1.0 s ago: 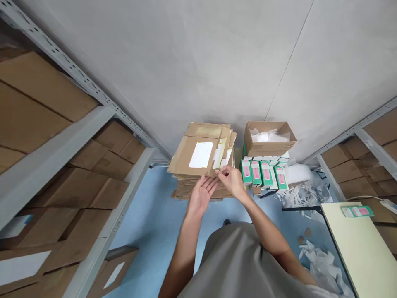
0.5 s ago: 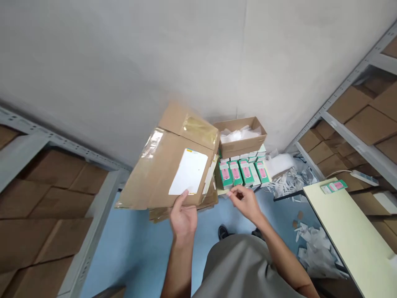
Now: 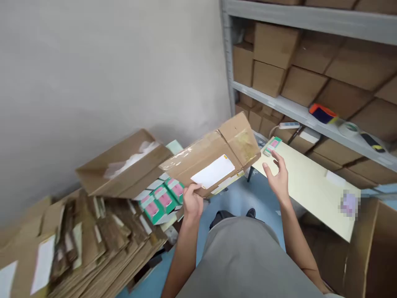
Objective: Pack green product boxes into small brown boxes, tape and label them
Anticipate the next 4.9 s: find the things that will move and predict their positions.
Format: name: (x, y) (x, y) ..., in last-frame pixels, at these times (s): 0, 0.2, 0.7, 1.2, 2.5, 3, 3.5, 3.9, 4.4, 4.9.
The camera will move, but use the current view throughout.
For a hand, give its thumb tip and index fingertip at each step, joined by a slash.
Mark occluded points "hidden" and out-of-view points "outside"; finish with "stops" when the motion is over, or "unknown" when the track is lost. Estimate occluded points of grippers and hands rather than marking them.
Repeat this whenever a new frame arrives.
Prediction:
small brown cardboard box: (212, 157) (267, 152) (294, 156) (300, 153) (301, 163) (306, 156) (297, 159) (297, 159) (295, 161) (296, 162)
left hand: (199, 184)/(197, 183) (242, 164)/(241, 162) (277, 149)/(277, 149) (285, 146)/(286, 149) (285, 163)/(287, 165) (287, 153)/(288, 154) (285, 158)/(287, 159) (286, 161)/(286, 151) (281, 158)/(283, 159) (282, 159)/(284, 161)
right hand: (264, 164)/(269, 151) (294, 164)/(300, 156) (306, 174)/(307, 175) (312, 171)/(309, 172) (300, 158)/(307, 162) (319, 168)/(315, 170) (299, 170)/(301, 171) (301, 172)/(304, 169) (302, 172)/(300, 171) (305, 173)/(302, 172)

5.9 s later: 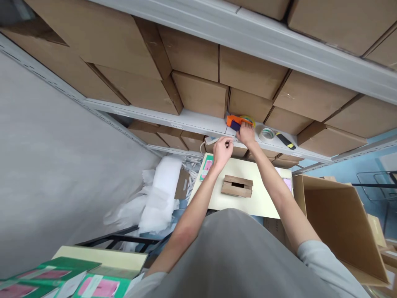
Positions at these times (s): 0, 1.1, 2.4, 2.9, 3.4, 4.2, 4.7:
orange and blue tape dispenser: (239, 123) (247, 172) (244, 194) (246, 183) (243, 182) (244, 184) (267, 190)
left hand: (230, 142)/(235, 141) (241, 181)/(239, 179) (236, 182)/(232, 185) (220, 179)/(217, 181) (220, 180)/(218, 182) (229, 182)/(225, 183) (230, 184)/(227, 185)
right hand: (239, 131)/(242, 124) (242, 179)/(238, 178) (245, 199)/(250, 200) (244, 188)/(253, 190) (240, 186)/(249, 189) (240, 189)/(248, 191) (263, 194)/(270, 198)

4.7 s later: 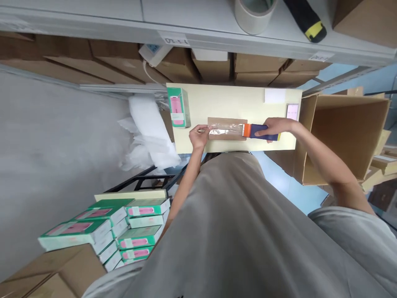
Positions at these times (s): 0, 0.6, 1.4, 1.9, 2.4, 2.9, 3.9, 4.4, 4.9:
small brown cardboard box: (227, 129) (230, 129) (230, 130) (230, 130) (229, 131) (223, 120) (218, 127) (220, 133) (224, 130)
orange and blue tape dispenser: (259, 132) (260, 132) (266, 125) stops
left hand: (211, 126)/(208, 127) (210, 128)/(207, 127) (209, 127)/(207, 127) (217, 127)/(213, 128) (213, 126)/(213, 126) (202, 133)/(202, 122) (197, 129)/(200, 123) (202, 131)/(203, 139) (209, 147)/(211, 137)
right hand: (252, 139)/(263, 140) (256, 136)/(262, 134) (261, 131)/(262, 126) (240, 130)/(246, 121) (244, 128)/(247, 122) (247, 134)/(245, 134) (246, 132)/(242, 134) (234, 132)/(240, 124) (238, 116)/(239, 118)

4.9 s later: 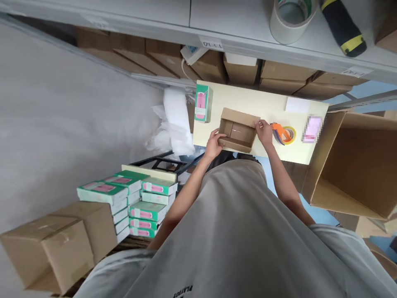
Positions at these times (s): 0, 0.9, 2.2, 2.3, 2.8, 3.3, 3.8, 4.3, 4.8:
small brown cardboard box: (238, 131) (194, 179) (101, 265) (99, 269) (78, 295) stops
bunch of white foam padding: hidden hidden hidden hidden hidden (29, 279) outside (103, 268) (102, 268)
left hand: (222, 144)/(225, 136) (191, 183)/(189, 175) (126, 262)/(128, 255) (124, 265)/(127, 257) (83, 289)/(77, 290) outside outside (94, 286)/(105, 272) (100, 281)/(100, 274)
right hand: (254, 120)/(255, 122) (199, 159)/(203, 149) (87, 249)/(102, 238) (84, 252)/(99, 242) (67, 258)/(57, 253) (16, 287)/(29, 272) outside (102, 265)/(114, 254) (98, 265)/(111, 252)

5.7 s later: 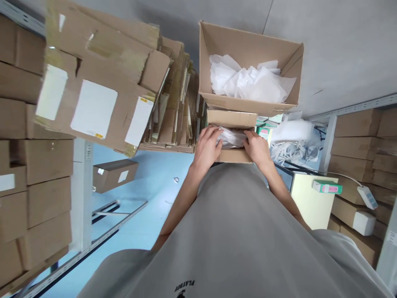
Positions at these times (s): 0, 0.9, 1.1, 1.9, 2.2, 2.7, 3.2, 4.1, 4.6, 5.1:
small brown cardboard box: (232, 137) (232, 137) (232, 137) (230, 139) (230, 140) (262, 165) (307, 209) (323, 220) (318, 215) (320, 217)
bunch of white foam padding: (233, 137) (235, 140) (234, 138) (233, 138) (230, 139) (254, 160) (291, 196) (309, 208) (307, 206) (307, 206)
green and pink product box: (327, 187) (327, 187) (327, 187) (327, 187) (327, 187) (327, 187) (327, 187) (327, 187) (324, 186) (337, 192)
left hand: (220, 140)/(227, 133) (226, 139)/(234, 139) (224, 138)/(234, 136) (220, 139)/(222, 131) (210, 143)/(206, 141) (237, 152)/(235, 153) (284, 184)/(282, 183) (310, 199)/(309, 197) (311, 189)/(315, 180) (325, 195)/(325, 187)
right hand: (245, 141)/(242, 133) (245, 142)/(240, 132) (244, 142)/(240, 128) (250, 139)/(251, 137) (252, 145)/(253, 145) (274, 174)/(272, 178) (297, 213)/(294, 213) (307, 225)/(305, 223) stops

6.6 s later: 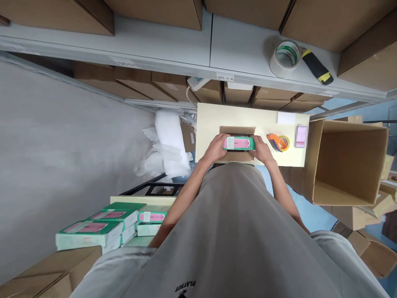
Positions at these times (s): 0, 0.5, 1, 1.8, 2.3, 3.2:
small brown cardboard box: (237, 145) (238, 145) (238, 144) (237, 145) (237, 145) (169, 229)
green and pink product box: (239, 143) (238, 144) (237, 143) (238, 143) (238, 143) (166, 233)
left hand: (222, 149)/(231, 137) (224, 150)/(231, 137) (220, 149)/(224, 136) (223, 148)/(230, 142) (220, 147)/(220, 148) (153, 252)/(156, 254)
right hand: (252, 150)/(249, 137) (252, 151)/(249, 139) (251, 150)/(248, 137) (251, 148)/(247, 140) (254, 148)/(253, 148) (188, 214)/(193, 210)

